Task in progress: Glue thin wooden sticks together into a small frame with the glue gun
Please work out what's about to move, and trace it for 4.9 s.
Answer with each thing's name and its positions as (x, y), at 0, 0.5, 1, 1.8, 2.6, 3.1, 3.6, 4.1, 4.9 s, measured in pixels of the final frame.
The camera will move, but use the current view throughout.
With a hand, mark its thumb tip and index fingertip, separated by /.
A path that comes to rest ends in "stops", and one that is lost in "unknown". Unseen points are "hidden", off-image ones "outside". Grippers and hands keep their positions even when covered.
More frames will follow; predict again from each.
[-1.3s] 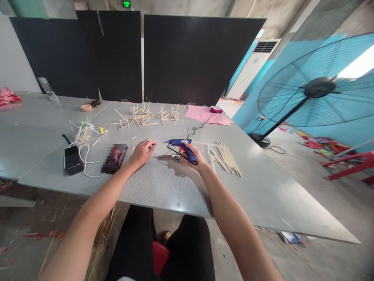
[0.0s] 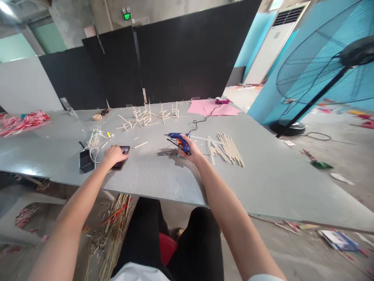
blue hot glue gun: (180, 140) (180, 142) (178, 143) (178, 141) (176, 143) (176, 143) (175, 143) (175, 143) (162, 134)
thin wooden stick: hidden hidden hidden (154, 143) (156, 142) (155, 142) (155, 142) (155, 143) (138, 132)
left hand: (128, 155)/(118, 151) (124, 157)/(117, 155) (128, 150)/(119, 146) (152, 144)/(157, 144) (154, 145)/(158, 145) (154, 145)/(157, 145) (154, 145)/(157, 145) (154, 145)/(158, 146) (137, 135)/(141, 133)
right hand: (181, 135)/(181, 143) (179, 135)/(181, 142) (178, 137)/(178, 143) (176, 136)/(176, 146) (174, 139)/(177, 150) (173, 139)/(176, 150) (172, 139)/(177, 150) (172, 138)/(175, 150) (161, 140)/(164, 137)

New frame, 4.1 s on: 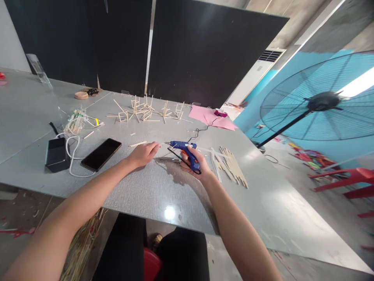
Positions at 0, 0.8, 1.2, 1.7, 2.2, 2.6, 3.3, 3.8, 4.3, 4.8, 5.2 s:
blue hot glue gun: (188, 151) (164, 134) (167, 135) stops
thin wooden stick: (159, 144) (141, 127) (157, 140) (169, 170) stops
thin wooden stick: hidden hidden (181, 151) (192, 164) (188, 165) stops
left hand: (159, 147)/(161, 148) (139, 130)/(144, 128) (155, 144)/(158, 141) (170, 169)/(169, 172) stops
right hand: (187, 145)/(185, 159) (161, 142)/(165, 138) (179, 152)/(176, 153) (190, 163)/(191, 164) (184, 167)/(186, 167) stops

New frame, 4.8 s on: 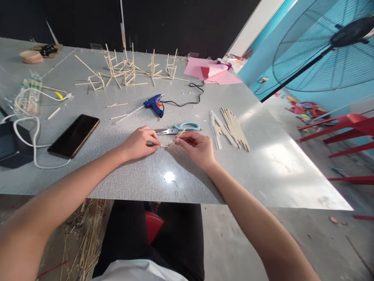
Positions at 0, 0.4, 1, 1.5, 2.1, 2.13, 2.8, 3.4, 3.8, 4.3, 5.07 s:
thin wooden stick: (161, 146) (161, 146) (162, 145) (165, 141) (166, 141) (167, 141) (167, 141) (167, 142) stops
thin wooden stick: (178, 137) (178, 137) (176, 138) (180, 136) (183, 141) (183, 142) (181, 141) (181, 144) stops
right hand: (175, 141)/(177, 140) (175, 140)/(177, 140) (176, 140)/(177, 140) (178, 140)/(176, 132) (182, 144)/(178, 137) (182, 145)/(178, 137) (183, 143)/(174, 139) (184, 146)/(177, 140) (184, 147)/(178, 143) (185, 149)/(177, 143) (184, 145)/(179, 146)

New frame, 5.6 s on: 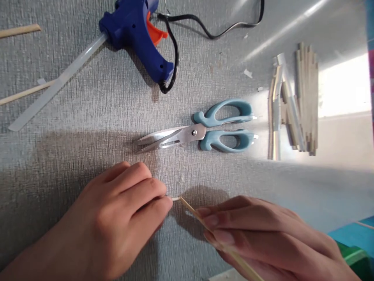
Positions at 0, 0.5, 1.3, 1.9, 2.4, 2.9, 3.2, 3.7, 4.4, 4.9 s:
thin wooden stick: (174, 199) (175, 207) (172, 215) (172, 216) (173, 223) (156, 234) (154, 235) (154, 234) (160, 235) (154, 240)
thin wooden stick: hidden hidden (224, 235) (222, 246) (225, 280) outside outside outside stops
left hand: (158, 200)/(173, 209) (167, 208)/(171, 220) (171, 215)/(170, 218) (173, 218)/(173, 218) (170, 223)/(175, 228) (168, 235)/(176, 246) (167, 235)/(172, 250) (171, 235)/(173, 251) (169, 243)/(181, 237) (162, 238)/(158, 242)

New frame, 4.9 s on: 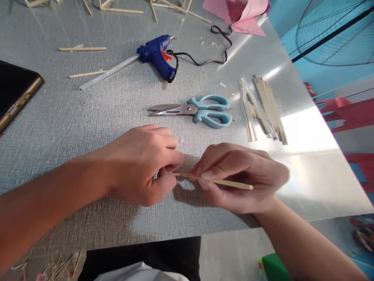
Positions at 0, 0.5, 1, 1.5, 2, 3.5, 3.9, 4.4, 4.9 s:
thin wooden stick: (160, 173) (158, 175) (157, 177) (157, 178) (159, 177) (157, 173) (152, 179) (170, 149) (172, 145)
thin wooden stick: (215, 181) (216, 182) (216, 182) (216, 181) (216, 181) (227, 179) (240, 161) (246, 141) (251, 140)
left hand: (166, 170)/(163, 177) (166, 173)/(177, 175) (165, 173)/(175, 177) (166, 173)/(175, 171) (166, 176)/(180, 168) (173, 174)/(182, 164) (170, 127)/(183, 138) (170, 156)/(187, 145) (174, 163)/(186, 144)
right hand: (194, 181)/(204, 184) (196, 181)/(205, 185) (196, 181)/(205, 186) (195, 181)/(205, 186) (194, 179)/(208, 187) (201, 179)/(211, 179) (216, 168)/(235, 162) (245, 138)/(241, 138) (249, 138)/(245, 138)

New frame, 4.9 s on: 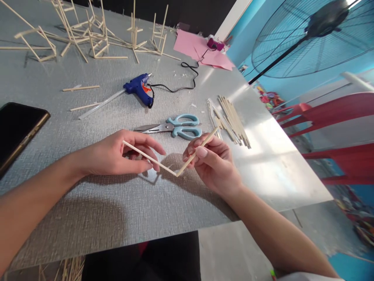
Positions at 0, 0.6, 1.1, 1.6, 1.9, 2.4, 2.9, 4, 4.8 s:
thin wooden stick: (150, 158) (144, 155) (170, 181) (167, 187) (168, 192) (168, 200) (160, 200) (144, 149) (139, 168)
thin wooden stick: (198, 151) (195, 149) (192, 149) (188, 150) stops
left hand: (154, 171)/(164, 156) (156, 162)/(165, 155) (160, 166)/(167, 164) (165, 169)/(163, 169) (166, 167)/(161, 176) (162, 158)/(161, 176) (157, 170)/(168, 172) (153, 132)/(157, 142) (117, 99)/(129, 116)
right hand: (195, 150)/(196, 150) (189, 152)/(193, 149) (188, 154)/(192, 148) (183, 156)/(186, 152) (182, 156)/(186, 151) (184, 155)/(186, 149) (185, 155)/(188, 149) (185, 151)/(187, 148) (181, 157)/(182, 153)

